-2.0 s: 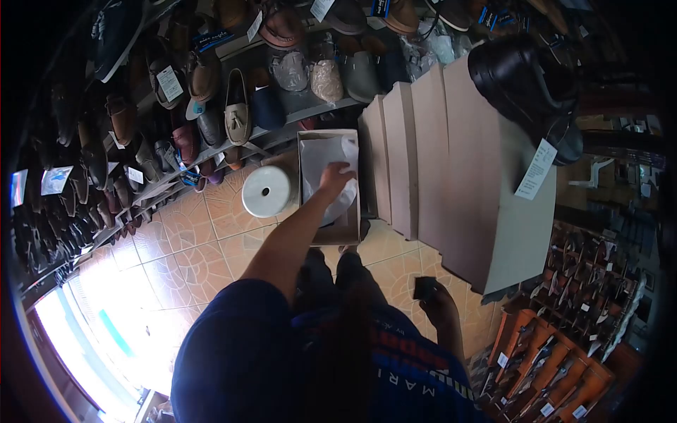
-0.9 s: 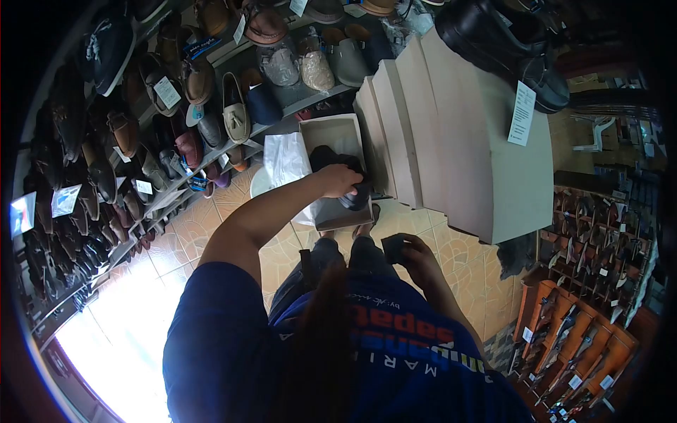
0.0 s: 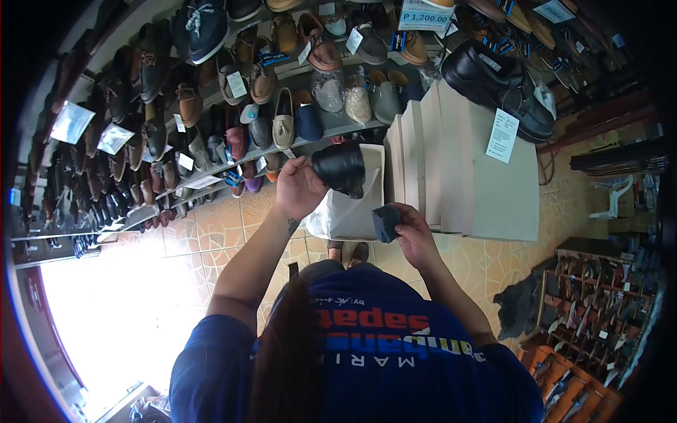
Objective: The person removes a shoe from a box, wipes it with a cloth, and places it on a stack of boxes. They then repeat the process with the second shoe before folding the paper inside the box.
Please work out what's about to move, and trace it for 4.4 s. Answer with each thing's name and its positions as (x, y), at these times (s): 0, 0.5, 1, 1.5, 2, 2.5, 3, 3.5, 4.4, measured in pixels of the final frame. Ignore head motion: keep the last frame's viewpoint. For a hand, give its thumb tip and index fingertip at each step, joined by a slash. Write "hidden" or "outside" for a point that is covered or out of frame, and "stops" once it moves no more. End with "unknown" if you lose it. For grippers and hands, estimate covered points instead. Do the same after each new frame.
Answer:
black leather strap shoe: (341, 169) (328, 200) (355, 229) (354, 195) (350, 189) (357, 201) (357, 211) (358, 224) (350, 207)
dark polishing sponge: (386, 223) (408, 238) (414, 230) (414, 220) (433, 194) (414, 185) (373, 223) (382, 201) (434, 189)
left hand: (303, 157)/(328, 151) (271, 213)/(289, 192) (303, 259)/(317, 247) (298, 250)/(326, 236) (363, 269)/(354, 212) (371, 285)/(367, 223) (371, 290)/(365, 234) (371, 293)/(366, 245) (365, 282)/(349, 243)
right hand: (397, 228)/(391, 205) (423, 237)/(387, 217) (431, 220)/(389, 186) (440, 219)/(394, 166) (429, 214)/(446, 176) (411, 214)/(401, 201) (393, 229)/(382, 216) (395, 218)/(378, 207) (439, 199)/(432, 180)

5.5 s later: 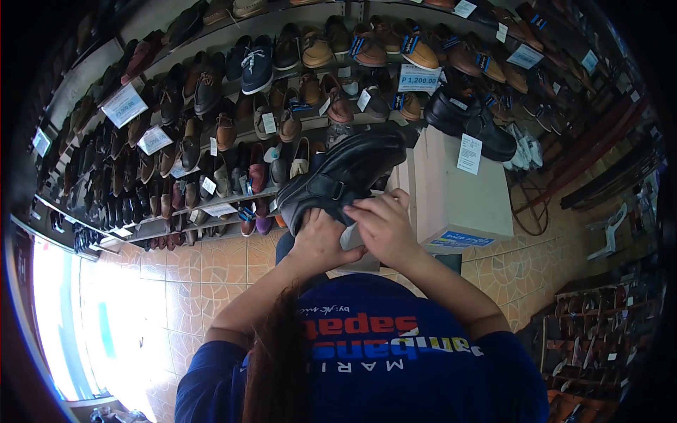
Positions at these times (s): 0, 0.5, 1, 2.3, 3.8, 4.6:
black leather strap shoe: (341, 178) (343, 196) (351, 186) (350, 175) (362, 183) (369, 170)
dark polishing sponge: (353, 209) (334, 189) (366, 196) hidden (363, 179) hidden
left hand: (362, 252)/(345, 225) (364, 261)/(351, 231) (367, 259)/(354, 226) (350, 235)/(351, 219) (301, 178)/(365, 191) (307, 169)/(372, 185)
right hand: (362, 215)/(349, 204) (348, 206)/(338, 197) (378, 204)/(367, 192) (354, 215)/(342, 209) (372, 190)/(363, 178) (371, 203)/(358, 193)

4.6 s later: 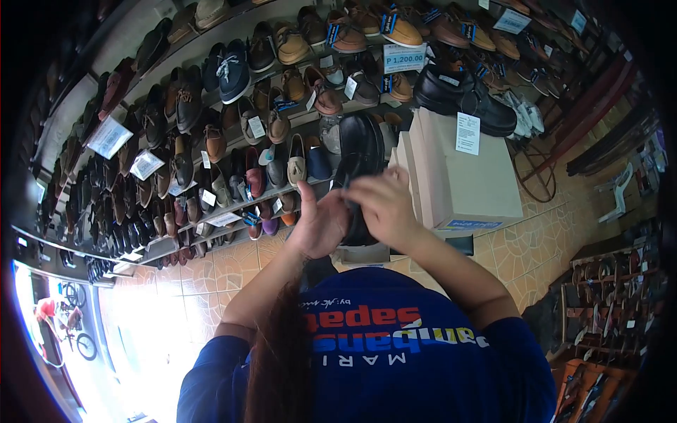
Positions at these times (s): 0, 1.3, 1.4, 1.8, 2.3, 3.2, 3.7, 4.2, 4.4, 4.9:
black leather strap shoe: (359, 169) (346, 180) (346, 184) (337, 168) (319, 168) (343, 178) (343, 184) (334, 181) (336, 187) (336, 181)
dark polishing sponge: hidden (385, 169) (382, 172) (347, 189) (344, 209) (369, 190) (375, 191) (365, 195) (379, 180) (389, 182)
left hand: (292, 180)/(365, 184) (343, 212)/(348, 175) (351, 218)/(349, 181) (349, 218)/(342, 201) (342, 194)/(329, 174) (359, 190)/(352, 169) (376, 221)/(367, 191) (313, 179)/(332, 166) (309, 183)/(328, 171) (297, 175)/(307, 160)
right hand: (367, 203)/(351, 196) (396, 169)/(381, 165) (393, 172)/(378, 166) (357, 195)/(350, 177) (358, 213)/(344, 200) (386, 201)/(375, 191) (385, 190)/(375, 183) (380, 203)/(371, 195) (387, 196)/(381, 186) (395, 195)/(387, 181)

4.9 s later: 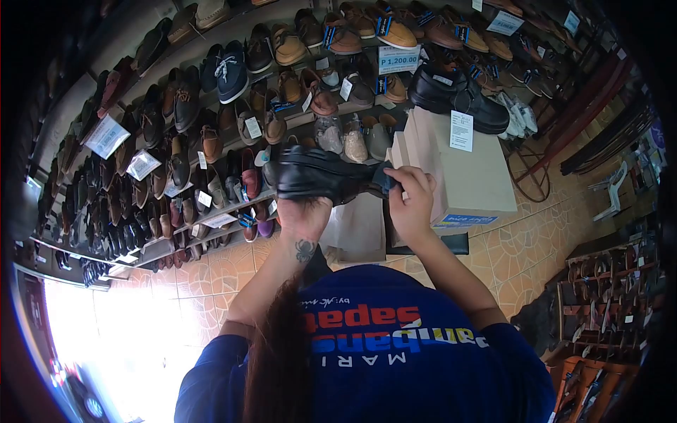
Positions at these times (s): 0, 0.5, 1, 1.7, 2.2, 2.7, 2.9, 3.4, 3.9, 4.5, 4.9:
black leather strap shoe: (333, 177) (342, 177) (319, 177) (326, 179) (339, 186) (346, 193) (346, 173) (350, 181) (360, 185) (358, 189) (362, 215)
dark polishing sponge: (385, 177) (367, 187) (377, 170) (365, 179) (349, 197) (356, 170) (342, 212) (365, 164) (333, 190) (367, 232) (344, 210)
left hand: (294, 171)/(305, 156) (300, 172)/(311, 157) (287, 176)/(302, 162) (306, 177)/(330, 166) (351, 229)/(347, 195) (336, 241)/(340, 223) (329, 238)/(337, 223) (329, 228)/(346, 215) (324, 234)/(336, 226) (334, 240)/(338, 234) (322, 244)/(320, 241)
right hand: (392, 190)/(383, 175) (383, 198)/(378, 190) (388, 181)/(376, 170) (374, 190)/(365, 187) (365, 191)/(351, 190) (373, 173)/(359, 172) (361, 200)/(347, 205) (374, 173)/(359, 174) (352, 188)/(338, 178) (380, 233)/(364, 229) (353, 210)/(339, 208)

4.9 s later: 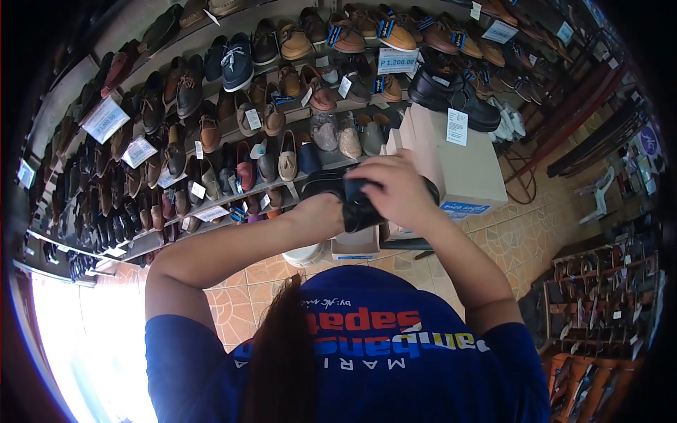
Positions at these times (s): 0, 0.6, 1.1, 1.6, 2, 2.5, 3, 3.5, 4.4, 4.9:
black leather strap shoe: (362, 203) (361, 227) (358, 218) (457, 144) (466, 147) (474, 147) (462, 153) stops
dark polishing sponge: (355, 189) (305, 201) (360, 187) (553, 200) (530, 215) (453, 189) hidden hidden (446, 272) (470, 268)
white tissue paper: hidden (315, 202) (315, 202) (315, 202) (315, 202) (322, 200) (329, 197) (336, 195) (367, 232) (353, 226)
left hand: (327, 227)/(325, 225) (308, 236)/(310, 237) (311, 233)/(310, 232) (440, 147)/(442, 144) (465, 137)/(464, 132) (482, 147)/(469, 131) (448, 159)/(439, 135) (346, 184)/(342, 176) (355, 229)/(350, 220) (361, 233)/(357, 220)
right hand: (363, 189)/(351, 186) (325, 202)/(311, 208) (367, 186)/(357, 179) (558, 206)/(562, 187) (535, 219)/(534, 213) (456, 193)/(458, 188) (443, 191)/(443, 192) (478, 239)/(473, 237) (453, 272)/(450, 268) (477, 268)/(474, 266)

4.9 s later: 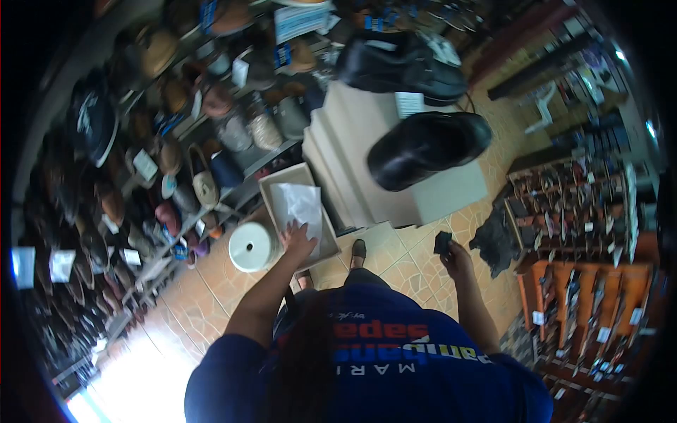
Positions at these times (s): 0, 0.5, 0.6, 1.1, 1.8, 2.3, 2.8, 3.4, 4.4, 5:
dark polishing sponge: (443, 243) (425, 163) (413, 154) (393, 148) hidden hidden hidden hidden hidden hidden
white tissue paper: (298, 211) hidden hidden hidden (300, 217) (313, 213) (248, 240) (185, 275) (207, 268) (279, 251)
open cardboard shoebox: (299, 216) (299, 216) (299, 216) (299, 216) (299, 216) (299, 216) (299, 218) (265, 212) (296, 208) (294, 204)
left hand: (315, 240)/(305, 224) (317, 222)/(303, 216) (320, 221)/(306, 217) (312, 186)/(301, 184) (290, 208)/(281, 204) (309, 220)/(308, 224) (196, 272)/(205, 260) (156, 315)/(155, 298) (176, 312)/(177, 298) (229, 277)/(236, 250)
right hand: (451, 242)/(447, 240) (426, 161)/(426, 159) (414, 153)/(416, 150) (391, 156)/(393, 151) (519, 166)/(513, 154) (347, 265)/(342, 254) (325, 260)/(322, 259) (331, 206)/(314, 210) (322, 256)/(324, 249) (262, 245)/(254, 255)

